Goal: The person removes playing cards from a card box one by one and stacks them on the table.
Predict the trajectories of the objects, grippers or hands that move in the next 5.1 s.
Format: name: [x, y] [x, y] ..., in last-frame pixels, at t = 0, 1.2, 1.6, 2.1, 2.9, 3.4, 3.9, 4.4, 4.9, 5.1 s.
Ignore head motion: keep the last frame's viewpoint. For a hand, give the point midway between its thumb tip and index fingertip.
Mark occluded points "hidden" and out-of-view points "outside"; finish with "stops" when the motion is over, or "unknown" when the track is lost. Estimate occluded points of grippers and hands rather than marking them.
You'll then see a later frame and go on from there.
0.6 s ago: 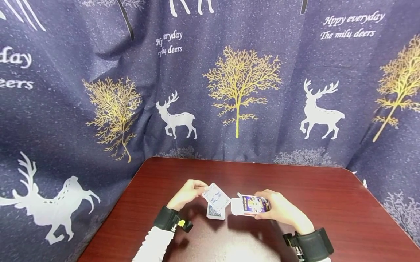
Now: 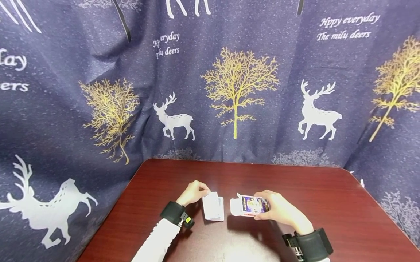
blue-backed playing card: hidden hidden hidden hidden [228, 202] [227, 199] [216, 202] [210, 208] [212, 206] [214, 205]
left hand: [208, 194] [231, 203] [234, 207] [235, 210] [225, 206] [218, 199] [211, 192] [212, 195] [214, 196] [215, 196]

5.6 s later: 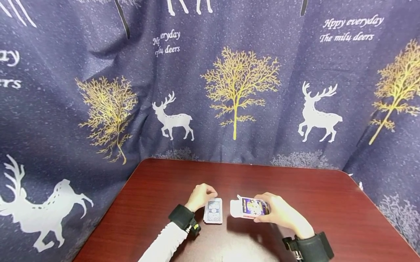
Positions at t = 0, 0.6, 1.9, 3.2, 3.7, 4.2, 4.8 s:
blue-backed playing card: hidden hidden [227, 206] [213, 209] [212, 211] [217, 224] [214, 220]
left hand: [217, 197] [234, 209] [219, 207] [207, 200] [210, 199] [218, 209] [218, 227]

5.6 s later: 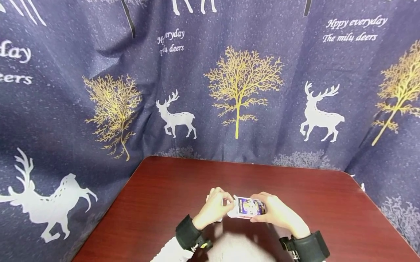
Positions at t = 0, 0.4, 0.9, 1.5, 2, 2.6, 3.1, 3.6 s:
blue-backed playing card: hidden hidden [235, 206] [225, 202] [213, 198] [214, 206] [214, 207] [214, 215]
left hand: [233, 207] [235, 209] [230, 207] [214, 200] [205, 191] [213, 194] [215, 194] [218, 191]

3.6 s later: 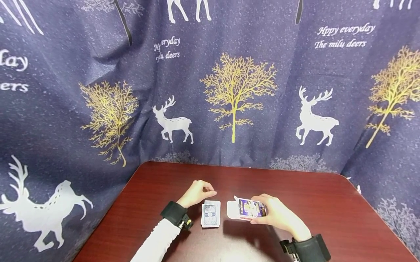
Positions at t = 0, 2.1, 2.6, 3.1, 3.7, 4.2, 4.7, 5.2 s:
blue-backed playing card: hidden hidden [225, 201] [222, 199] [210, 204] [208, 213] stops

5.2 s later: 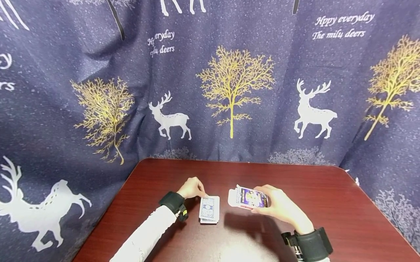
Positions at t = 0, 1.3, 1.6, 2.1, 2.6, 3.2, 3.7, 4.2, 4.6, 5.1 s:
purple playing card box: [251, 198] [244, 202] stops
blue-backed playing card: hidden hidden hidden [222, 201] [215, 199] [201, 198] [203, 208] [207, 209] [207, 209] [205, 215]
left hand: [205, 198] [224, 202] [225, 208] [218, 205] [205, 200] [191, 194] [197, 198] [204, 197] [208, 195] [215, 196]
right hand: [252, 203] [245, 207] stops

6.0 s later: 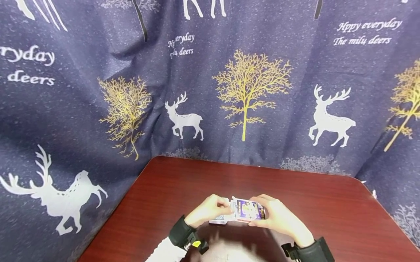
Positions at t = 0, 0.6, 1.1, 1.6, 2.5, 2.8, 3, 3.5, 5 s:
blue-backed playing card: hidden [228, 205] [220, 200] [212, 190] [218, 206] [218, 207] [218, 209] [219, 213] [219, 213]
left hand: [231, 214] [217, 207] [208, 197] [203, 183] [216, 194] [217, 195] [217, 195] [232, 203] [230, 208]
right hand: [249, 214] [250, 213] [250, 213] [251, 213] [256, 210] [257, 210] [256, 210] [252, 212] [252, 212]

